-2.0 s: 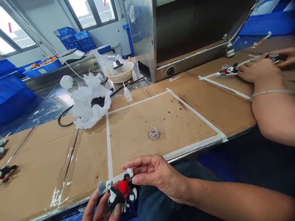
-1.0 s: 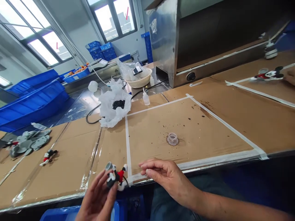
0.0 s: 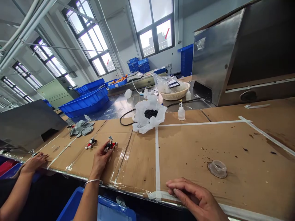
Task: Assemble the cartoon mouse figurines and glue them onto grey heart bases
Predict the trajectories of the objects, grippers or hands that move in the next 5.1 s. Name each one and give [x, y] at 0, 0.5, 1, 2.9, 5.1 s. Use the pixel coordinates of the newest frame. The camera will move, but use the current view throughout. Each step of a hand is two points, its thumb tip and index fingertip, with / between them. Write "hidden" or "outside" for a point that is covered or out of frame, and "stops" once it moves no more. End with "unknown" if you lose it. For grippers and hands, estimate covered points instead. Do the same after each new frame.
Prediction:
cartoon mouse figurine with red shirt: [111, 145] [119, 145] [119, 145] [158, 206] outside
right hand: [172, 189]/[166, 189] [172, 190]/[166, 188] [173, 189]/[166, 189] [165, 203]/[156, 191] outside

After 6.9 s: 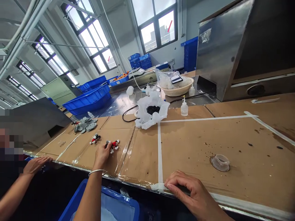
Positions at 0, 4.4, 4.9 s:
cartoon mouse figurine with red shirt: [112, 145] [149, 144] [149, 144]
small white glue squeeze bottle: [184, 108] [186, 107] [197, 106]
right hand: [167, 182]/[169, 195] [183, 108]/[184, 107] [189, 115]/[198, 113]

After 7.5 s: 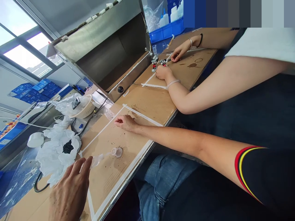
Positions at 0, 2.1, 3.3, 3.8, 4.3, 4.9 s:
small white glue squeeze bottle: [94, 161] [88, 120] stops
white plastic bag of small black parts: [59, 152] [59, 152] [57, 154] [55, 154] [62, 124] [97, 112]
left hand: [80, 173]/[90, 158] [90, 119]/[87, 119] unknown
right hand: [113, 124]/[115, 122] [113, 124]/[115, 127] [64, 150]/[60, 139] unknown

